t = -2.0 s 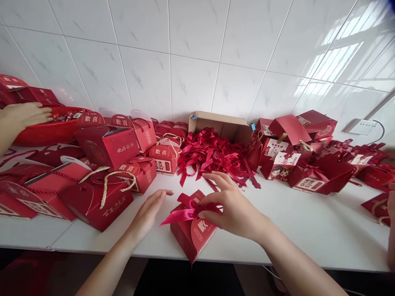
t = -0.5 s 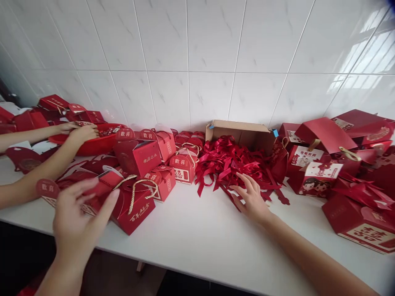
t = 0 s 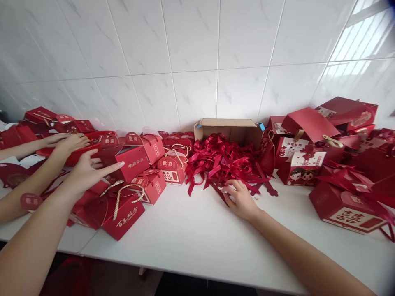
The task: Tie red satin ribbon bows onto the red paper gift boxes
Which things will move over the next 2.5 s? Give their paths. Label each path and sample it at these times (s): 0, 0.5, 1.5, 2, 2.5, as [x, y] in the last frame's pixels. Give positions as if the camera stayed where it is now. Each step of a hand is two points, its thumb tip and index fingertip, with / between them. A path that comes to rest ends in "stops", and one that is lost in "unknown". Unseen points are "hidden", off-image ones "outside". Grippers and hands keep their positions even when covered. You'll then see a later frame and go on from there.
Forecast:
red gift box with rounded flaps: [128, 162] [167, 193] [211, 187] stops
dark red twisted cord: hidden [222, 191] [268, 165] [261, 144] [236, 154]
left hand: [123, 157]/[101, 150] [164, 208]/[149, 170] unknown
right hand: [226, 194]/[222, 192] [232, 195]/[229, 198] [295, 118]/[275, 122] [272, 123]/[270, 134] [242, 148]/[242, 162]

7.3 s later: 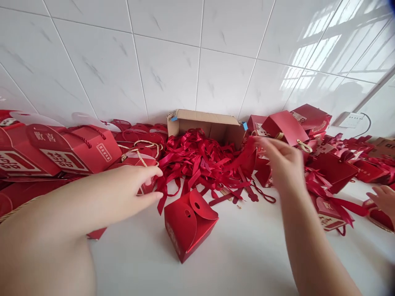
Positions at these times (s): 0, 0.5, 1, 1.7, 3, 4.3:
red gift box with rounded flaps: [190, 224] [200, 220] [199, 213] [199, 213] [192, 208] [188, 211]
red satin ribbon: [249, 158] [295, 169] [243, 200] [237, 193] [230, 209] [225, 210]
right hand: [260, 141]/[254, 138] [303, 137]/[316, 128] [257, 196]/[237, 181] [284, 203]/[282, 202] [214, 194]/[231, 204] [212, 197]/[226, 210]

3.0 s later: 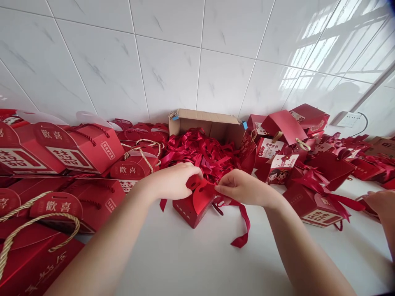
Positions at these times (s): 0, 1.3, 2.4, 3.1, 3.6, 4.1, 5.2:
red gift box with rounded flaps: [194, 203] [191, 206] [192, 204] [200, 212] [206, 218] [208, 214] [201, 211]
red satin ribbon: [231, 204] [226, 204] [253, 187] [219, 207] [218, 210] [194, 174] [207, 195]
left hand: [188, 191]/[202, 182] [199, 187]/[200, 193] [189, 187]/[188, 185] unknown

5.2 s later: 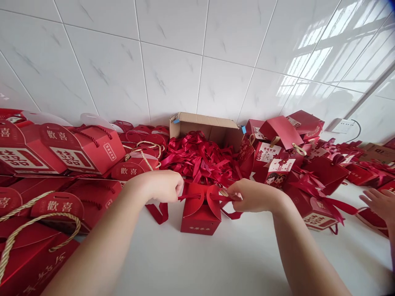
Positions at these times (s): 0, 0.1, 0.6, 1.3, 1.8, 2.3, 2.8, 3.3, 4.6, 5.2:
red gift box with rounded flaps: [201, 211] [202, 210] [203, 211] [203, 211] [203, 211] [203, 211] [192, 223] [196, 223] [196, 229] [197, 229]
red satin ribbon: [207, 197] [207, 194] [205, 193] [199, 188] [198, 181] [192, 177] [181, 173] [194, 169] [189, 172] [189, 172]
left hand: [170, 201]/[172, 197] [170, 203]/[172, 196] [168, 196]/[166, 198] [169, 165]/[174, 165] [182, 144]/[180, 141] [186, 139]/[182, 137] [175, 124]/[174, 123] [200, 143]/[193, 140] [189, 136]/[182, 131] [186, 132]/[180, 129]
right hand: [241, 205]/[242, 202] [241, 203]/[237, 201] [241, 195]/[244, 203] [258, 158]/[254, 167] [263, 150]/[259, 159] [270, 143]/[248, 149] [234, 150]/[233, 144] [250, 141]/[254, 132] [249, 149]/[248, 124] [253, 149]/[258, 120]

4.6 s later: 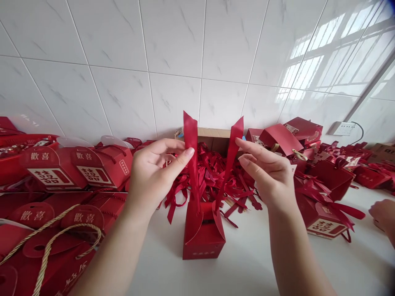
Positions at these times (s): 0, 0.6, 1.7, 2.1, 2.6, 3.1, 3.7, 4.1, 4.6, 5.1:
red satin ribbon: [195, 183] [195, 182] [193, 182] [194, 183] [193, 181] [195, 179] [216, 167] [212, 169] [208, 176] [217, 173]
left hand: [194, 153]/[188, 150] [192, 150]/[187, 149] [191, 149]/[185, 149] [191, 154]/[188, 151] [187, 148]/[183, 147] [191, 151]/[187, 149] [213, 166]/[214, 167] [213, 169]/[211, 166] [206, 164]/[205, 160] [204, 166]/[208, 142]
right hand: [243, 161]/[240, 141] [247, 160]/[247, 138] [242, 160]/[242, 139] [241, 161]/[241, 140] [243, 159]/[245, 137] [242, 158]/[244, 138] [223, 169]/[223, 158] [217, 171]/[221, 152] [228, 174]/[210, 177] [236, 168]/[229, 162]

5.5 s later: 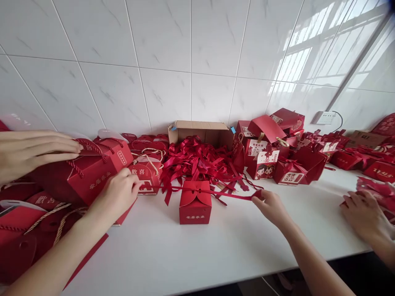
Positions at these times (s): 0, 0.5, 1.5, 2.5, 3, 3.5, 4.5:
red satin ribbon: [207, 192] [196, 187] [199, 195] [195, 190] [192, 195] [193, 189] [195, 194]
left hand: [140, 181]/[139, 190] [186, 191]/[182, 181] [187, 199]/[169, 206] [194, 196]/[199, 181] [188, 195]/[177, 207] [206, 162]/[211, 160] [195, 194]/[195, 194]
right hand: [253, 197]/[255, 204] [208, 187]/[212, 193] [218, 188]/[223, 195] [198, 190]/[200, 193] [199, 190]/[200, 196] [195, 193]/[206, 203] [201, 193]/[196, 191]

